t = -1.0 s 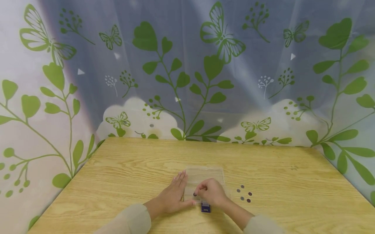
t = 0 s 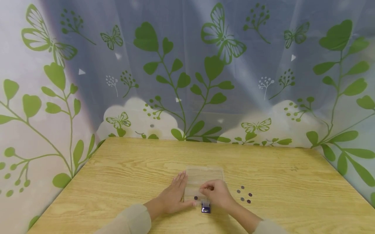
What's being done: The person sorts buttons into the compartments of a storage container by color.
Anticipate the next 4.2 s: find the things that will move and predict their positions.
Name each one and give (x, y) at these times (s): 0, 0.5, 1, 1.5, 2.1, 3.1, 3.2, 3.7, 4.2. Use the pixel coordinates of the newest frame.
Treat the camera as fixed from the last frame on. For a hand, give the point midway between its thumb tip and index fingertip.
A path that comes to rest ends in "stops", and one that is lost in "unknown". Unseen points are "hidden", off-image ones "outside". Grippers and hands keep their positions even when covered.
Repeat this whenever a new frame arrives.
right hand: (199, 187) (213, 184) (224, 188) (235, 193) (244, 195) (246, 197) stops

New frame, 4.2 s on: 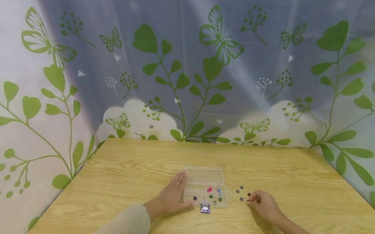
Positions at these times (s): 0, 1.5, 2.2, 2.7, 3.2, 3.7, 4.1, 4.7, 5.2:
dark purple button: (248, 201) (233, 194) (222, 192) (217, 191) (211, 191) (202, 191) (196, 193) (194, 200) (195, 200)
right hand: (245, 198) (233, 190) (224, 188) (219, 187) (213, 187) (204, 188) (198, 189) (194, 193) (197, 188)

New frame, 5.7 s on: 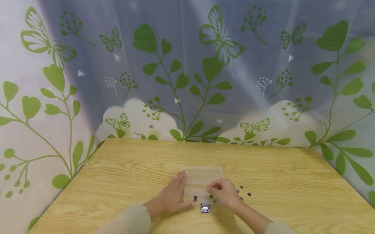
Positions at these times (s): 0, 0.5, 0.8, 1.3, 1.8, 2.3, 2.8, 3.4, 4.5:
right hand: (206, 186) (216, 185) (221, 185) (229, 186) (235, 188) (240, 190) (242, 187) (244, 187) (244, 190)

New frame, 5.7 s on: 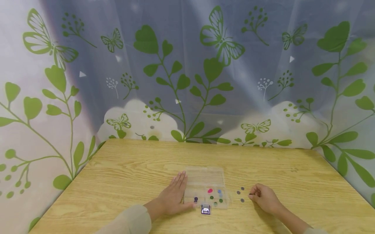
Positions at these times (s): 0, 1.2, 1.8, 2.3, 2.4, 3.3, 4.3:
dark purple button: (250, 195) (242, 192) (235, 187) (227, 186) (225, 186) (211, 189) (196, 193)
right hand: (247, 192) (241, 189) (235, 185) (228, 183) (226, 184) (214, 186) (198, 190)

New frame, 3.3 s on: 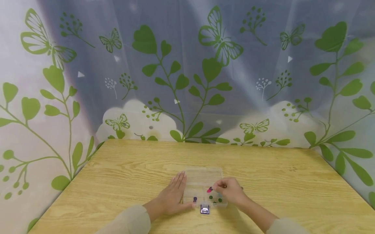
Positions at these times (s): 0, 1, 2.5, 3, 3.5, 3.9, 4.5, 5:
dark purple button: (210, 189) (196, 193) (191, 199) stops
right hand: (213, 185) (197, 189) (205, 184) (215, 184) (225, 186) (232, 188) (237, 193) (237, 195)

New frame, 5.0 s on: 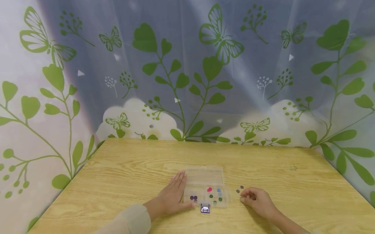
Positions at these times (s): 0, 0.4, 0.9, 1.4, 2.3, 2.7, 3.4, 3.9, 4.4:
gray button: (241, 199) (242, 198) (241, 199) (241, 197) (238, 192) (231, 189) (220, 186) (215, 185) (209, 185)
right hand: (238, 195) (238, 195) (239, 196) (240, 193) (237, 189) (232, 186) (222, 183) (217, 182) (211, 182)

